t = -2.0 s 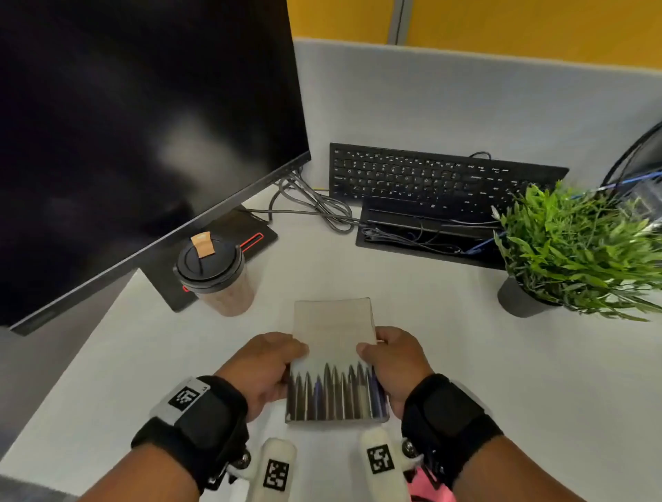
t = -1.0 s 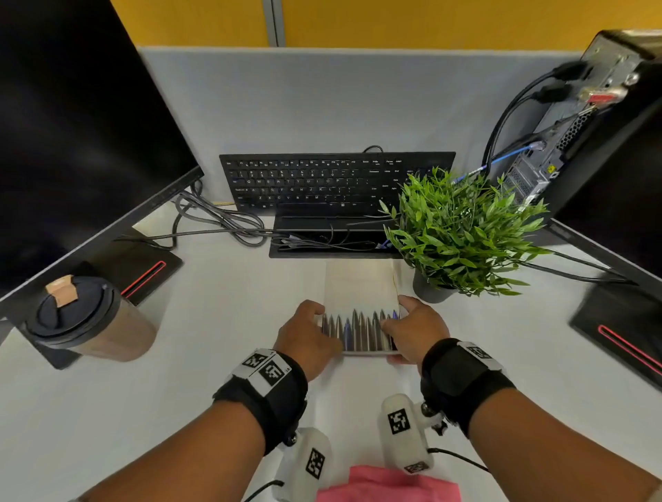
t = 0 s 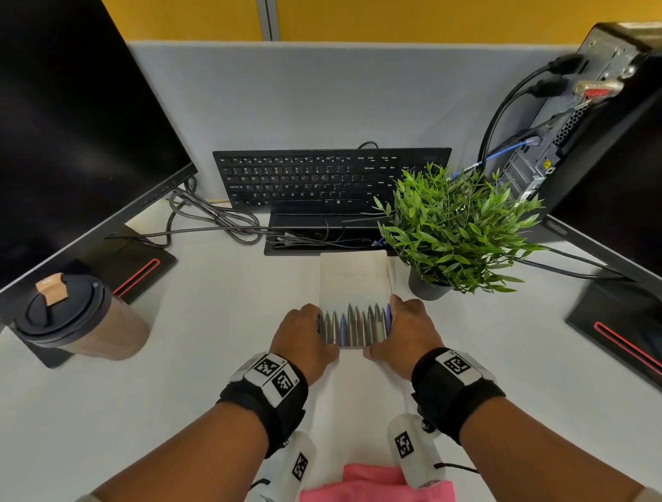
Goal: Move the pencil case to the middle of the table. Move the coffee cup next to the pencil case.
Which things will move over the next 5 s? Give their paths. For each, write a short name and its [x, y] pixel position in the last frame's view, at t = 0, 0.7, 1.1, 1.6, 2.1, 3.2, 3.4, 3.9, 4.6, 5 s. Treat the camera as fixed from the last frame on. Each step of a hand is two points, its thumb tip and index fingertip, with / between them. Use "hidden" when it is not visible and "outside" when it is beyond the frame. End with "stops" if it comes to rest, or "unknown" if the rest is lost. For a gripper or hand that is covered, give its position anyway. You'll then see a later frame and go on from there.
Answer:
white pencil case with pen print: [355, 299] [353, 294] [362, 291] [362, 291] [362, 291] [362, 291] [362, 291] [362, 291] [342, 300] [338, 299]
brown coffee cup with black lid: [84, 320] [84, 320] [84, 320] [78, 320] [133, 295] [263, 246] [263, 246] [260, 248] stops
left hand: [337, 344]/[324, 321] [299, 340]/[283, 312] [145, 373]/[139, 384] [90, 354]/[54, 306] [143, 331]/[127, 289] [270, 277]/[254, 237] [270, 277]/[254, 236] [266, 278]/[251, 239] [267, 282]/[249, 248] [272, 342]/[262, 319]
right hand: [360, 355]/[385, 319] [329, 324]/[337, 297] [194, 331]/[185, 326] [81, 357]/[106, 280] [135, 330]/[149, 278] [267, 278]/[277, 236] [267, 278]/[277, 235] [270, 273]/[280, 235] [309, 317]/[337, 275] [350, 323]/[356, 309]

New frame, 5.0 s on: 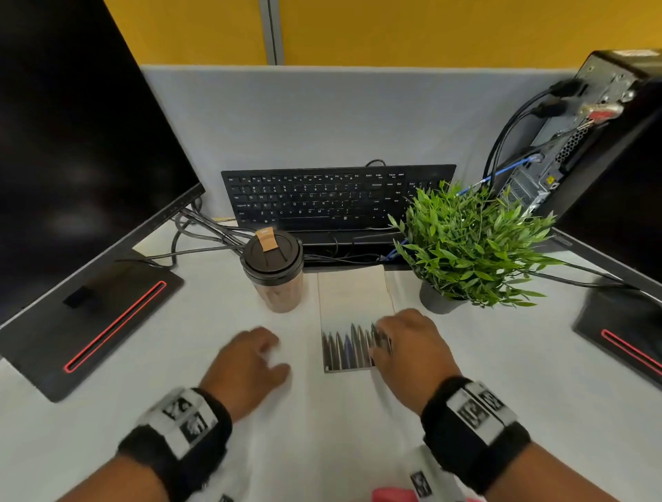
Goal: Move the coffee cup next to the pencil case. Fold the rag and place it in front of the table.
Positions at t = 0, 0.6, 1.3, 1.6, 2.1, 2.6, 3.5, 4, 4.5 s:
pink rag: [398, 496] outside [334, 457] [342, 483] [362, 447] [359, 407] [354, 487] [349, 468] [372, 443]
left hand: [292, 365]/[280, 341] outside [232, 447]/[254, 418] [302, 427]/[321, 408] [327, 463]/[302, 392] [312, 450]/[321, 423] outside/[302, 463] outside [338, 481]/[336, 448]
right hand: [370, 341]/[374, 327] outside outside outside/[351, 479] [408, 444]/[402, 388] [436, 438]/[412, 398] [391, 489]/[402, 467] [388, 482]/[388, 480] [421, 465]/[411, 444]

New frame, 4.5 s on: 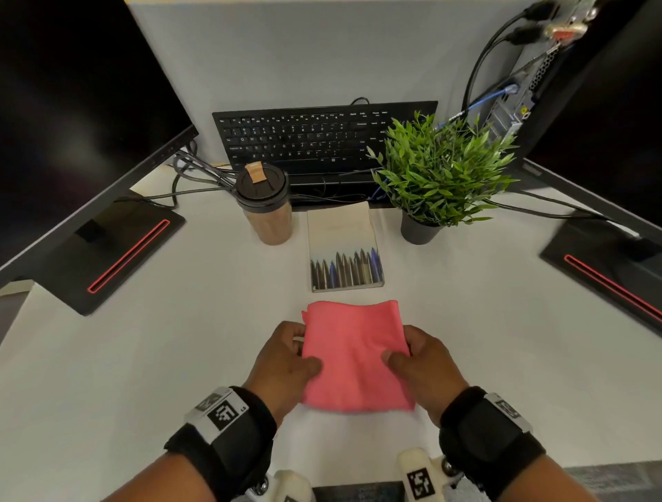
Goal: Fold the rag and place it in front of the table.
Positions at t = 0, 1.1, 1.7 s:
pink rag: [355, 355] [608, 360] [613, 359]
left hand: [317, 363]/[315, 339] [554, 326]/[573, 305] [570, 314]/[591, 296]
right hand: [386, 353]/[378, 337] [633, 393]/[639, 370] [641, 384]/[639, 387]

